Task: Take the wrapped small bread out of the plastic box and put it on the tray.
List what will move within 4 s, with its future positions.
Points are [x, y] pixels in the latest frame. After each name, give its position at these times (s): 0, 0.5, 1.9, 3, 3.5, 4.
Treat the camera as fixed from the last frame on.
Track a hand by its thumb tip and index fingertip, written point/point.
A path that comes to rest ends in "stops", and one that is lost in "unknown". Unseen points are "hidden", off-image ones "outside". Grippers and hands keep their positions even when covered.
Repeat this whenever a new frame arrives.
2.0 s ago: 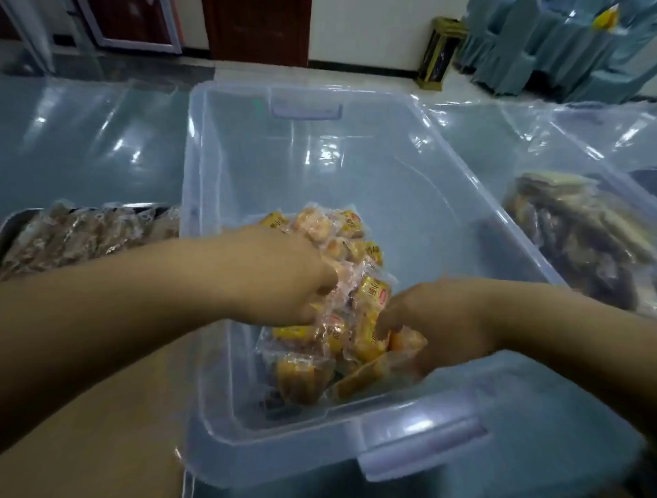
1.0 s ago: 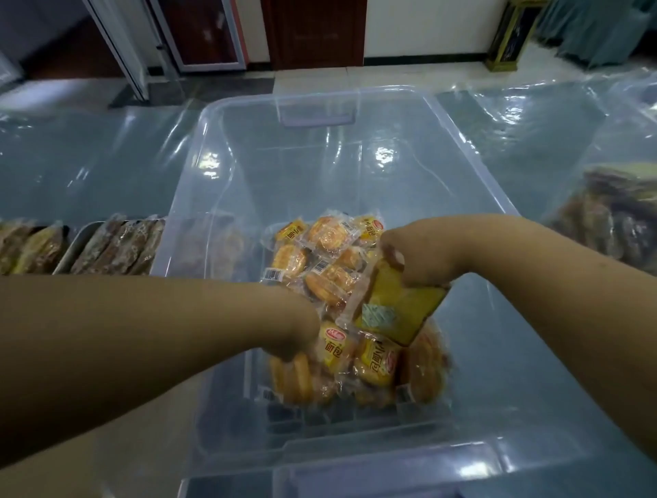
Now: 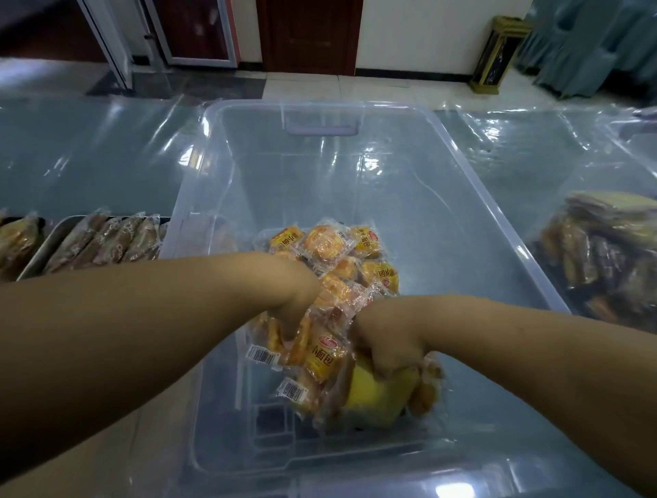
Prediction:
wrapped yellow cake slice: [378, 392] [398, 241] outside outside outside outside
bunch of wrapped small breads: [287, 334] [289, 194] outside outside outside outside
left hand: [291, 335]/[300, 297] [303, 219]/[269, 154] outside outside outside outside
right hand: [373, 369]/[365, 357] [415, 224]/[435, 223] outside outside outside outside

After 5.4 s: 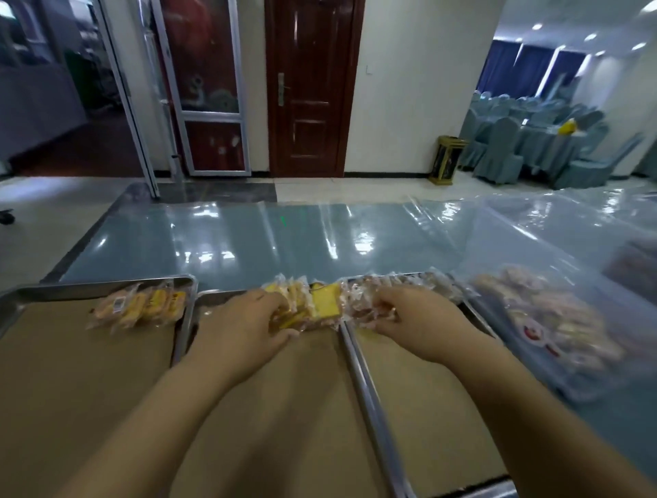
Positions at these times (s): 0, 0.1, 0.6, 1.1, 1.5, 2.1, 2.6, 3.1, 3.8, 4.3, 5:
bunch of wrapped small breads: hidden hidden hidden [601, 327] [601, 327] [604, 331] [591, 332] [593, 331] [575, 307] [571, 309] outside
bunch of wrapped small breads: hidden hidden hidden [642, 339] [642, 339] [642, 339] [644, 343] [647, 343] [651, 309] [628, 296] [646, 208]
left hand: [299, 326]/[292, 303] [352, 339]/[341, 315] [564, 351]/[531, 330] [643, 265]/[614, 256] [640, 286]/[623, 274] [592, 320]/[590, 318] [582, 337]/[598, 320] [586, 334]/[590, 330] [567, 307]/[561, 292] [563, 313]/[553, 289] [653, 215]/[629, 197]
right hand: [364, 319]/[370, 307] [415, 335]/[414, 319] [652, 326]/[633, 311] outside/[656, 260] [648, 296]/[624, 282] [636, 326]/[621, 321] [634, 326]/[606, 316] [638, 325]/[615, 325] [651, 297]/[616, 288] [628, 283]/[615, 275] [645, 212]/[645, 185]

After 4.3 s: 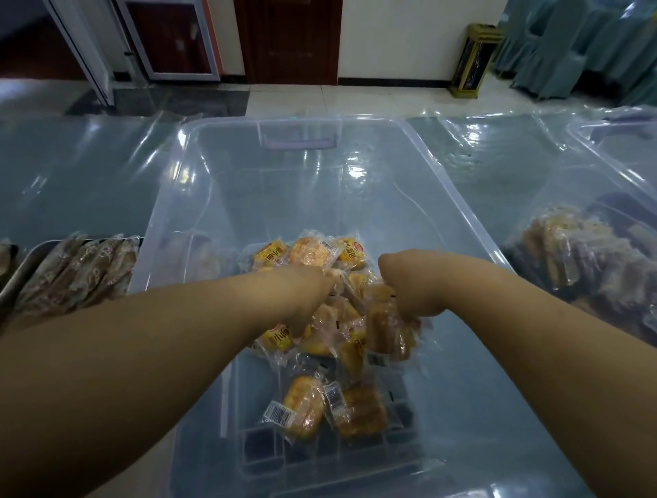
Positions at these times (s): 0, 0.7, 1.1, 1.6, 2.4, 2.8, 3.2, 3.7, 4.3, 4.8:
bunch of wrapped small breads: [320, 327] [112, 209] hidden outside outside outside outside outside outside outside
bunch of wrapped small breads: [390, 327] [321, 170] outside outside outside outside outside outside outside outside
left hand: [297, 334]/[326, 287] [141, 206]/[86, 142] unknown
right hand: [403, 304]/[392, 284] [337, 177]/[357, 102] unknown

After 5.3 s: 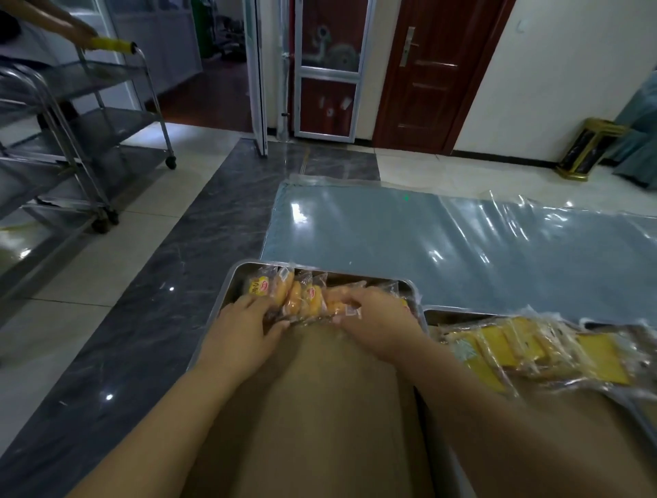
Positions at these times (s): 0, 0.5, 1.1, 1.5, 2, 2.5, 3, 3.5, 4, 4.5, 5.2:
left hand: [287, 317]/[281, 299] [494, 433]/[471, 399] unknown
right hand: [333, 314]/[333, 295] [598, 448]/[576, 394] outside outside outside outside outside outside outside outside outside

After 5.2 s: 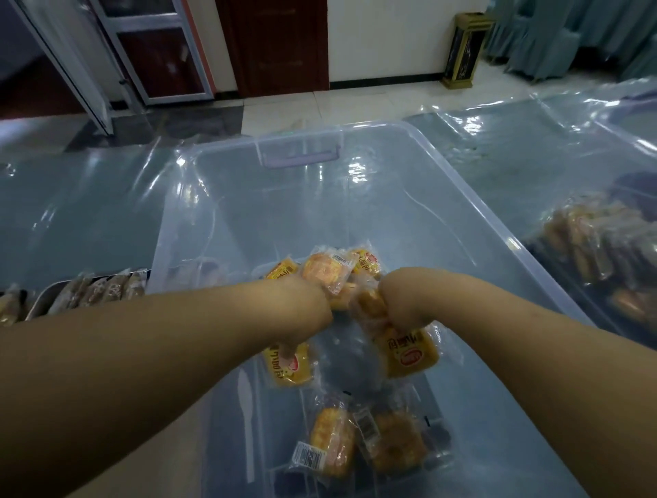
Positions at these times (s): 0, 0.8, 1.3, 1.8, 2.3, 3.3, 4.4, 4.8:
bunch of wrapped small breads: [288, 359] [130, 256] hidden outside outside outside outside outside
bunch of wrapped small breads: [398, 337] [339, 225] hidden outside outside outside outside outside
left hand: [285, 352]/[308, 326] [144, 306]/[74, 208] unknown
right hand: [394, 323]/[392, 314] [339, 205]/[352, 177] unknown

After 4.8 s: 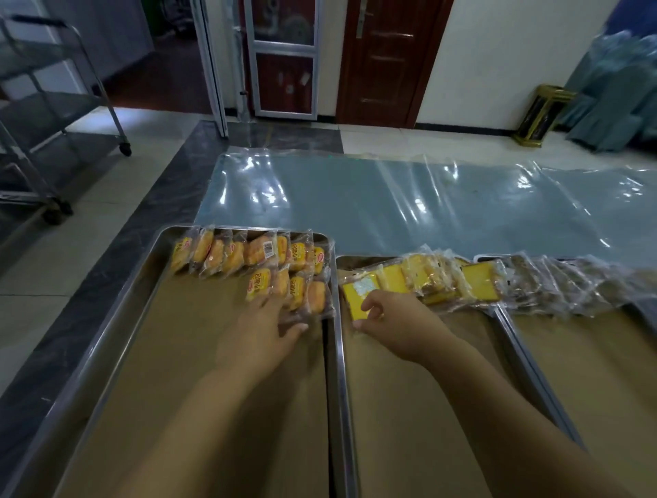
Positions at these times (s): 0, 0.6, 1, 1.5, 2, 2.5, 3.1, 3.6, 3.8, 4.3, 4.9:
left hand: [306, 321]/[296, 299] [612, 489]/[571, 440] outside outside outside outside outside outside outside outside outside
right hand: [352, 319]/[360, 307] outside/[640, 445] outside outside outside outside outside outside outside outside outside

